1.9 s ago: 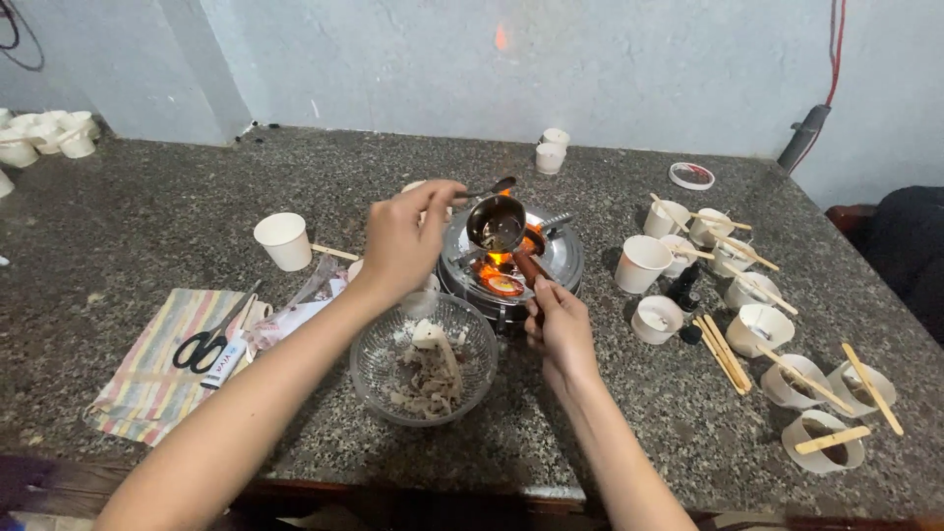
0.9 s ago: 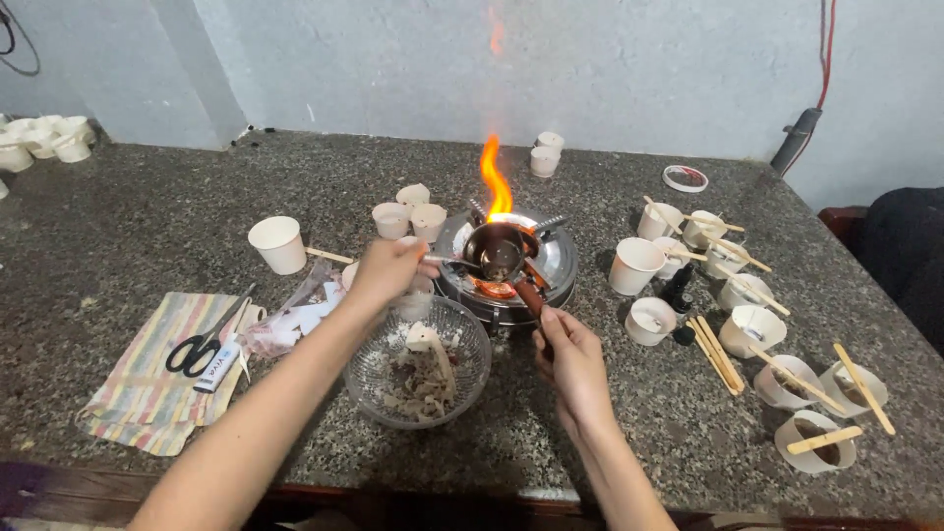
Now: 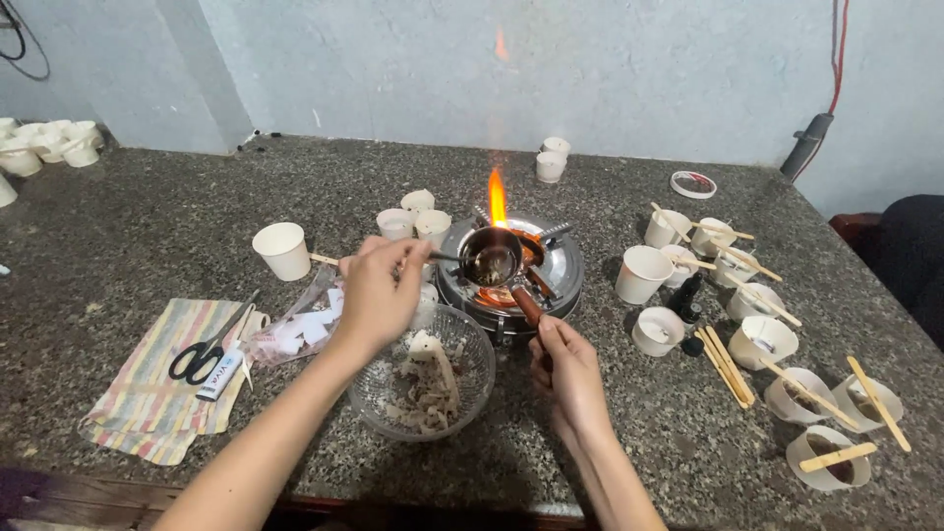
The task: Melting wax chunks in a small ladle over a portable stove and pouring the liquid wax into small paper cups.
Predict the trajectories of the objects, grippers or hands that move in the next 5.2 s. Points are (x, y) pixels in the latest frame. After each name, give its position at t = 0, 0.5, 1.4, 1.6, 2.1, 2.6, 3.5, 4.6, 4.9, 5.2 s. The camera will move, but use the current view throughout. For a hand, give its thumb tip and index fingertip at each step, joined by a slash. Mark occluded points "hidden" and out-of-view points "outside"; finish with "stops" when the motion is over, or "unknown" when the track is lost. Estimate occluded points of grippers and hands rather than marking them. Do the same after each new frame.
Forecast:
small metal ladle with wooden handle: (500, 267) (506, 255) (491, 249) (497, 247) (495, 251) (489, 257) (474, 267) stops
metal spoon: (447, 258) (451, 252) (433, 230) (443, 222) (452, 245) (437, 253) (414, 252) (416, 277) (424, 281) (415, 266)
left hand: (426, 246)/(440, 252) (429, 242)/(435, 250) (390, 220)/(412, 245) (401, 213)/(418, 240) (438, 243)/(439, 245) (417, 245)/(421, 257) (368, 243)/(393, 270) (381, 271)/(387, 281) (382, 291)/(396, 307) (372, 261)/(392, 286)
right hand: (544, 321)/(527, 318) (562, 299)/(542, 298) (546, 293)/(518, 307) (550, 293)/(525, 299) (549, 299)/(533, 295) (544, 296)/(526, 303) (538, 303)/(520, 306) stops

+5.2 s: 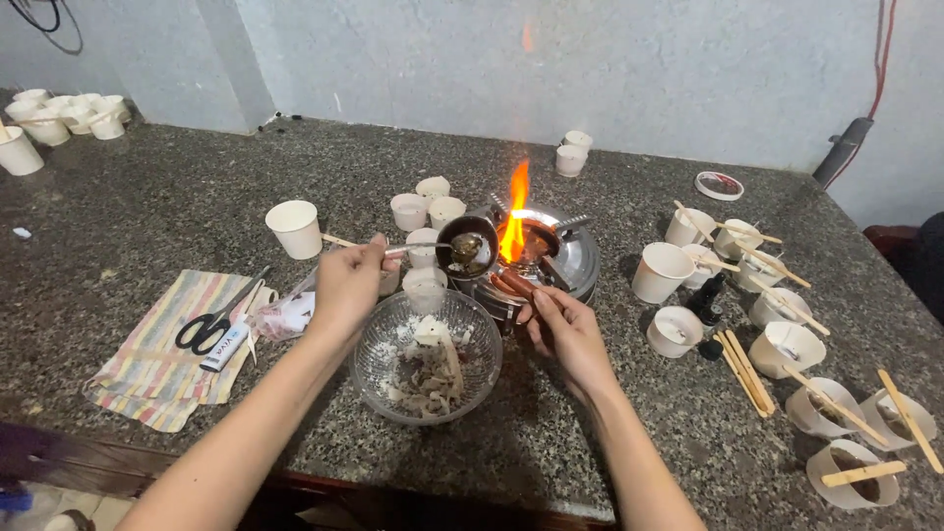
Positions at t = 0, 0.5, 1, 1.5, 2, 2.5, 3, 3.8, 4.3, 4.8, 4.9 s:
small metal ladle with wooden handle: (478, 257) (480, 254) (483, 261) (509, 266) (505, 260) (497, 254) (498, 255) (510, 246) stops
metal spoon: (423, 246) (428, 254) (435, 254) (460, 256) (461, 269) (450, 257) (443, 261) (464, 268) (462, 229) (464, 265) (462, 254)
left hand: (380, 239)/(399, 266) (406, 254)/(409, 258) (417, 247)/(414, 253) (444, 256)/(438, 259) (437, 276)/(451, 291) (423, 261)/(432, 280) (417, 262)/(414, 272) (443, 279)/(449, 292) (436, 249)/(442, 262) (444, 272)/(439, 281) (444, 266)/(441, 271)
right hand: (542, 294)/(525, 293) (540, 291)/(522, 288) (553, 292)/(537, 287) (567, 314)/(558, 308) (558, 299)/(549, 323) (551, 301)/(539, 315) (555, 300)/(543, 312) (567, 292)/(549, 303) (569, 290)/(555, 305) stops

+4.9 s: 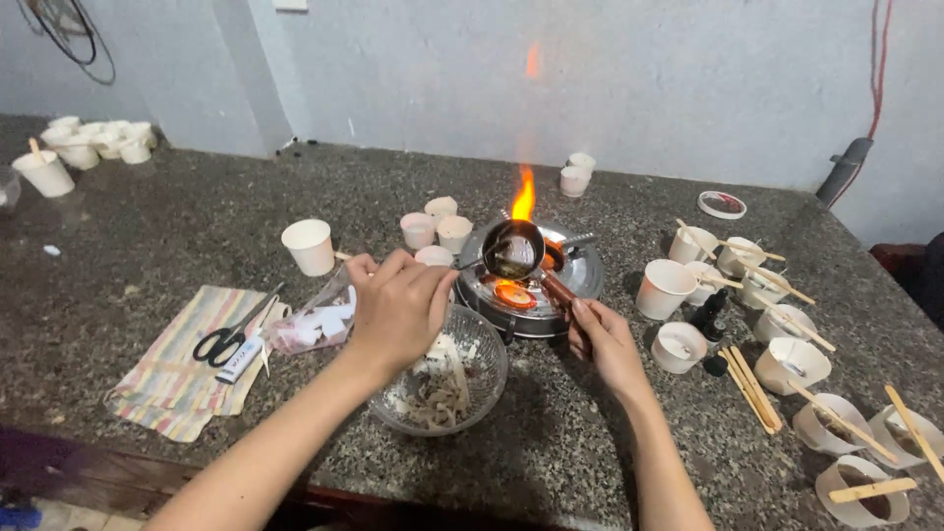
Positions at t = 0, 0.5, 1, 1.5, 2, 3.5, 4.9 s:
metal spoon: (470, 265) (385, 262) (382, 336) (378, 371) (402, 386) (485, 231) (497, 251)
left hand: (453, 276)/(450, 281) (358, 279)/(364, 285) (353, 334)/(353, 336) (351, 359)/(353, 366) (381, 369)/(378, 378) (470, 219)/(482, 216) (476, 250)/(494, 249)

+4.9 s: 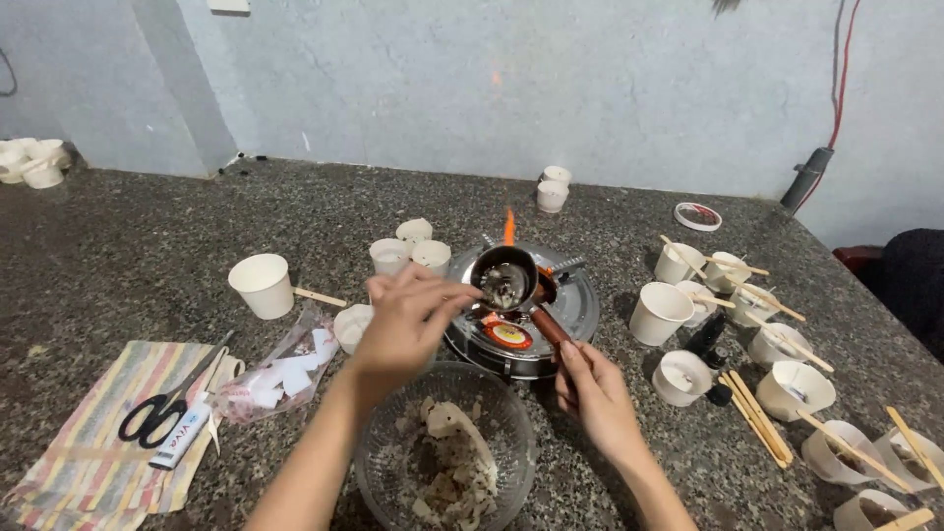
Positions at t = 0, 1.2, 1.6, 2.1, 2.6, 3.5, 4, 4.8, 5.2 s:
small metal ladle with wooden handle: (512, 288) (498, 318) (499, 316) (516, 285) (521, 284) (491, 331) (507, 296) (523, 287) (525, 286)
metal spoon: (485, 299) (473, 309) (473, 311) (486, 293) (493, 302) (440, 317) (452, 277) (481, 285) (483, 289)
left hand: (461, 302)/(481, 296) (448, 304)/(471, 300) (450, 301)/(469, 307) (458, 305)/(473, 288) (467, 311)/(483, 300) (421, 284)/(438, 298) (422, 269)/(439, 266) (455, 300)/(469, 285) (456, 304)/(473, 288)
right hand: (567, 350)/(559, 370) (582, 344)/(564, 381) (580, 350)/(562, 385) (558, 353)/(545, 351) (561, 349)/(548, 341) (586, 343)/(562, 379) (574, 346)/(558, 360) (570, 347)/(557, 347) (570, 346)/(558, 344)

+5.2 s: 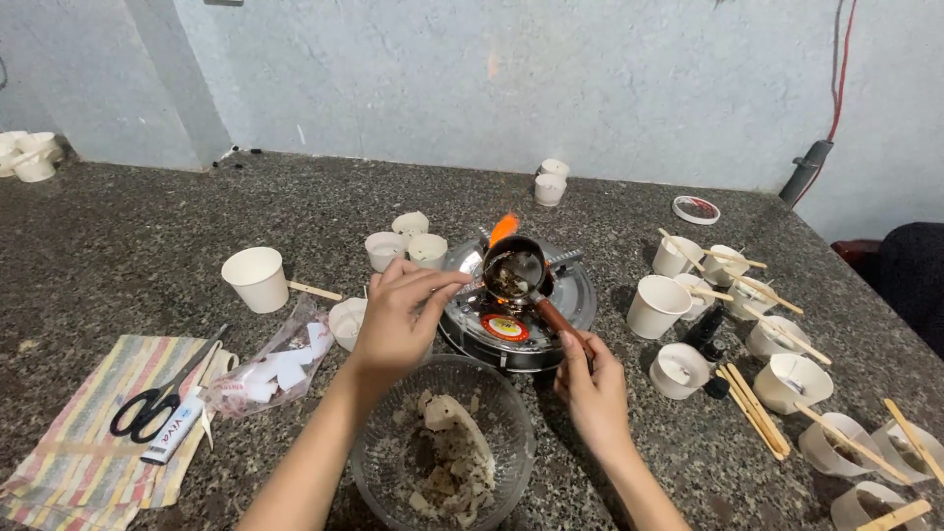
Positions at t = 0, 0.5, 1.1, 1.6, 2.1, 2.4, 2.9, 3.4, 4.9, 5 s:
small metal ladle with wooden handle: (522, 277) (498, 310) (498, 311) (497, 310) (497, 308) (495, 309) (494, 310) (496, 307) (494, 298) (503, 291)
metal spoon: (479, 280) (451, 301) (458, 301) (473, 310) (480, 304) (468, 302) (472, 309) (479, 304) (471, 296) (474, 298)
left hand: (451, 295)/(469, 279) (430, 274)/(446, 291) (436, 284)/(455, 298) (458, 301)/(475, 313) (462, 304)/(483, 307) (444, 292)/(461, 309) (454, 300)/(474, 317) (464, 304)/(484, 308) (451, 301)/(469, 295) (458, 303)/(474, 296)
right hand: (567, 338)/(555, 336) (578, 332)/(567, 363) (576, 332)/(562, 363) (572, 335)/(556, 362) (572, 333)/(558, 366) (570, 334)/(555, 363) (567, 335)/(552, 362) (568, 333)/(555, 364) (562, 343)/(545, 346) (569, 338)/(552, 343)

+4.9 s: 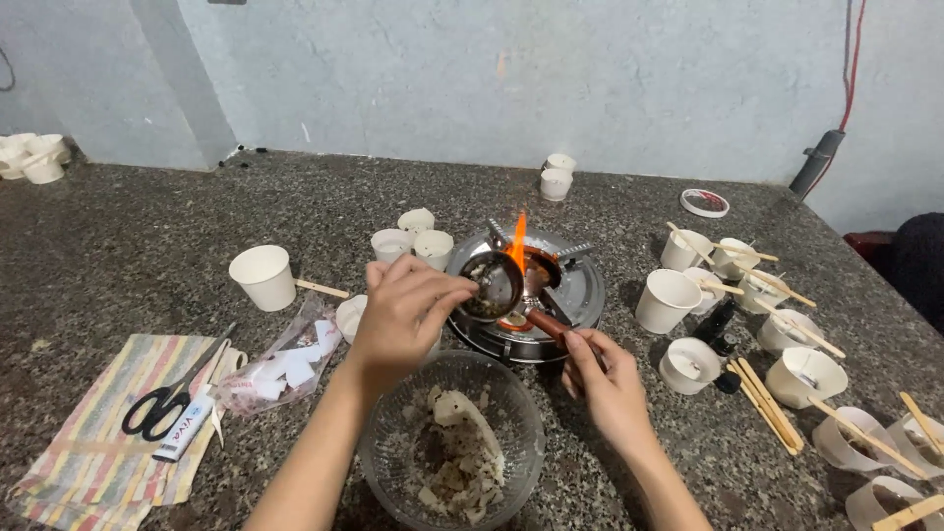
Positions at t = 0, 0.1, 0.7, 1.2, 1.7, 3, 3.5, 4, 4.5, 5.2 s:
metal spoon: (479, 292) (482, 294) (460, 293) (465, 289) (464, 260) (461, 269) (470, 284) (465, 298) (459, 270) (459, 302)
left hand: (459, 297)/(476, 291) (466, 299)/(482, 292) (438, 272)/(455, 280) (433, 278)/(449, 280) (426, 257)/(447, 254) (414, 253)/(445, 265) (449, 274)/(462, 285) (419, 276)/(446, 286) (415, 256)/(446, 271) (439, 285)/(453, 299)
right hand: (571, 338)/(554, 342) (578, 334)/(560, 339) (579, 333)/(561, 343) (582, 331)/(561, 343) (581, 331)/(561, 341) (590, 324)/(568, 344) (584, 324)/(567, 336) (579, 325)/(560, 350) (584, 325)/(563, 367) (555, 352)/(541, 365)

